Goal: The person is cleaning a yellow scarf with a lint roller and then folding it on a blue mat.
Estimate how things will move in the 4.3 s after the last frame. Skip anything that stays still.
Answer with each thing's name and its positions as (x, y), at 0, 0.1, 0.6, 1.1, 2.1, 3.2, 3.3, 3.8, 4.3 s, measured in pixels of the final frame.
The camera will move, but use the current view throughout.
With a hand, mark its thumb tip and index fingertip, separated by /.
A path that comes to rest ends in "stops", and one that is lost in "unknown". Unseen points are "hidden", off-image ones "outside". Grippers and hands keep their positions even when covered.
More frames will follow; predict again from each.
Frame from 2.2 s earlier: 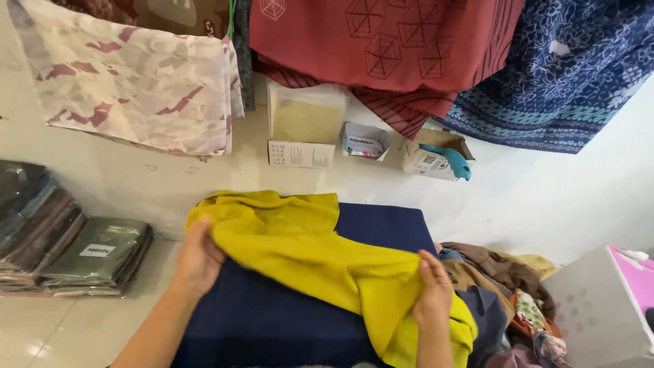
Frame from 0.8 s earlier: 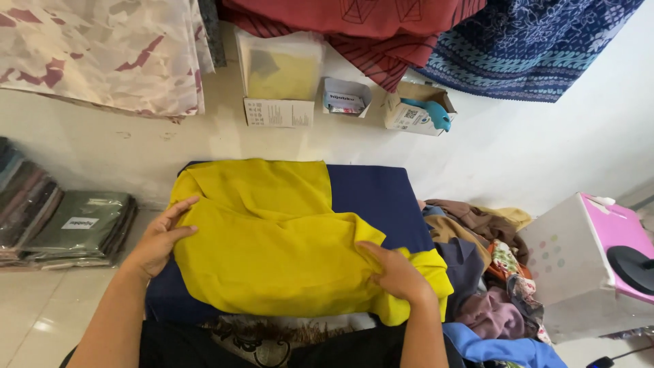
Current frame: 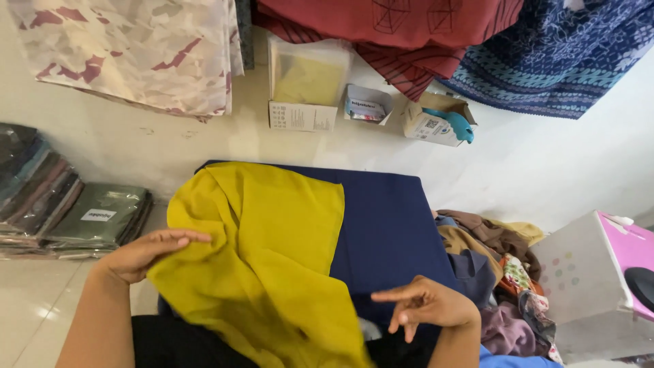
yellow scarf: (261, 261) (259, 261) (259, 256) (259, 253) (266, 254) (311, 273) (315, 277) (325, 292) (345, 307)
left hand: (184, 244)/(206, 243) (182, 248)/(203, 252) (167, 226)/(164, 230) (170, 219)/(173, 214) (192, 222)/(187, 208) (278, 230)/(274, 208) (262, 213)/(260, 207) (184, 240)/(205, 201) (79, 245)/(129, 243)
right hand: (400, 317)/(374, 296) (388, 284)/(372, 261) (338, 197)/(343, 199) (328, 208)/(336, 198) (355, 202)/(358, 200) (447, 244)/(449, 239) (455, 245)/(455, 240) (498, 253)/(503, 246) (603, 193)/(609, 191)

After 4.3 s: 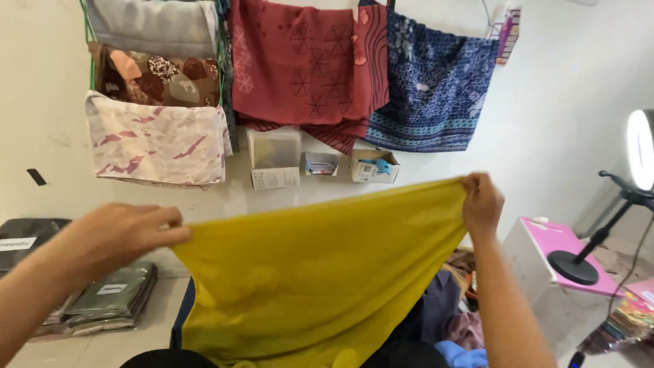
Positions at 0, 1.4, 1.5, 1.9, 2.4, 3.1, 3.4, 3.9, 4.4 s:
yellow scarf: (312, 276) (301, 289) (305, 289) (310, 288) (292, 268) (297, 260) (295, 268) (291, 261) (303, 268)
left hand: (152, 236)/(180, 229) (144, 214)/(132, 214) (149, 213)/(123, 211) (130, 177)/(120, 144) (167, 189)/(162, 188) (219, 228)/(215, 231) (223, 235)/(220, 236) (238, 235)/(234, 225) (243, 257)/(232, 243)
right hand: (468, 182)/(471, 180) (480, 176)/(473, 185) (481, 177)/(472, 186) (523, 174)/(514, 180) (461, 191)/(458, 197) (392, 214)/(394, 219) (385, 229)/(388, 232) (360, 233)/(358, 224) (371, 240)/(379, 230)

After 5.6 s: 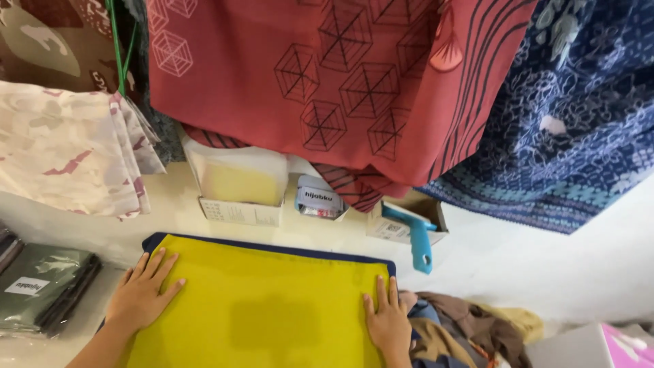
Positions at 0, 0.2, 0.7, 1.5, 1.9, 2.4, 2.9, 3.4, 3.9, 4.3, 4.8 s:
blue lint roller: (417, 233) (417, 233) (417, 233) (432, 258) (204, 357) (161, 270) outside (198, 248) outside (249, 266) (278, 361)
left hand: (180, 285)/(173, 254) (184, 286)/(176, 255) (185, 278)/(176, 249) (122, 348)/(121, 330) (125, 345)/(123, 327) (125, 338)/(124, 321) (130, 341)/(128, 314) (161, 332)/(156, 303) (166, 332)/(158, 300) (164, 331)/(155, 300) (160, 333)/(155, 300)
right hand: (367, 296)/(381, 279) (369, 302)/(383, 284) (418, 269)/(422, 276) (444, 298)/(462, 277) outside/(223, 361) (171, 294)/(173, 273) outside (201, 274)/(207, 251) outside/(275, 345) (255, 289)/(261, 270) outside

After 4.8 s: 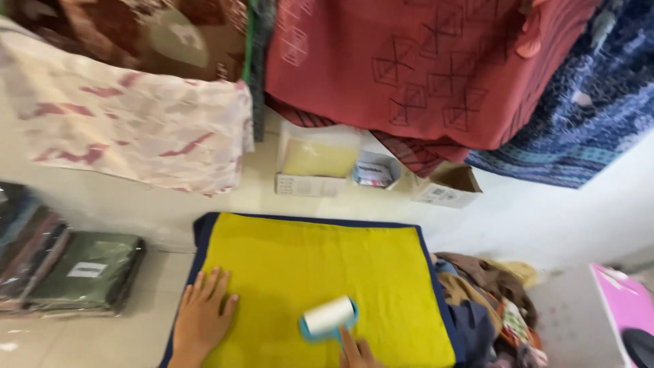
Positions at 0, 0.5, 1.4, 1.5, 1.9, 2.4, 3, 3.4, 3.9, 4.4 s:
blue lint roller: (331, 319) (337, 255) (393, 296) (383, 260) (380, 250) (438, 314) (421, 258) (455, 348) (465, 171) (461, 188)
right hand: (346, 354)/(343, 330) (344, 280)/(346, 261) (403, 326)/(407, 303) (388, 282)/(394, 266) (387, 272)/(391, 254) (449, 346)/(454, 323) (433, 279)/(436, 262) outside/(476, 358) (491, 190)/(488, 175) (476, 188)/(480, 174)

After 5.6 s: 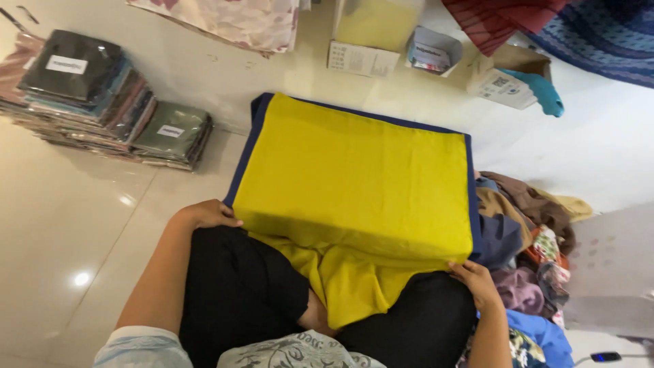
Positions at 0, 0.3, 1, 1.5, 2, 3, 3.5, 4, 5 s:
yellow scarf: (356, 199) (351, 198) (356, 174) (348, 180) (347, 181) (353, 177) (348, 177) (343, 174) (354, 177)
left hand: (241, 226)/(232, 221) (231, 222)/(227, 225) (242, 48)/(240, 57) (266, 93)/(262, 97) (269, 111)/(264, 113) (253, 196)/(236, 213) (245, 198)/(243, 201) (248, 193)/(246, 201) (239, 190)/(234, 208)
right hand: (453, 265)/(449, 263) (456, 271)/(456, 271) (551, 125)/(546, 130) (475, 145)/(470, 150) (467, 155)/(469, 156) (440, 243)/(437, 251) (439, 230)/(442, 245) (429, 219)/(436, 218) (489, 225)/(490, 231)

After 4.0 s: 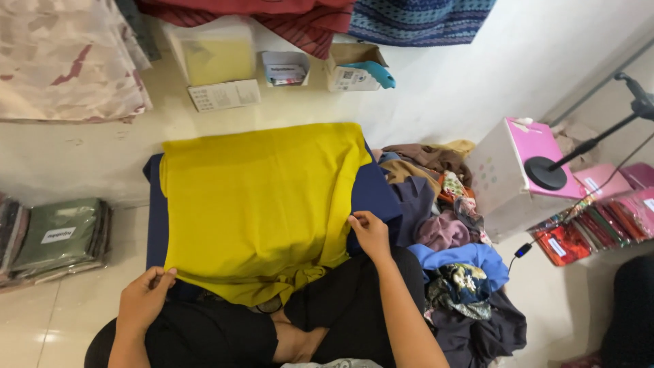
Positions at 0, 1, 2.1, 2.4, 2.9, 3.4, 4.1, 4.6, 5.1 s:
yellow scarf: (261, 213) (272, 211) (270, 216) (269, 214) (265, 210) (273, 217) stops
left hand: (171, 273)/(173, 281) (160, 274)/(162, 294) (157, 218)/(150, 232) (159, 213)/(154, 224) (227, 209)/(212, 189) (228, 206)/(213, 189) (217, 221)/(216, 194) (238, 209)/(220, 186) (238, 210)/(219, 188)
right hand: (351, 220)/(357, 216) (400, 203)/(403, 207) (375, 168)/(381, 174) (372, 162)/(376, 161) (290, 193)/(289, 179) (337, 172)/(346, 160) (178, 214)/(183, 205) (181, 215)/(181, 206) (182, 218)/(177, 209)

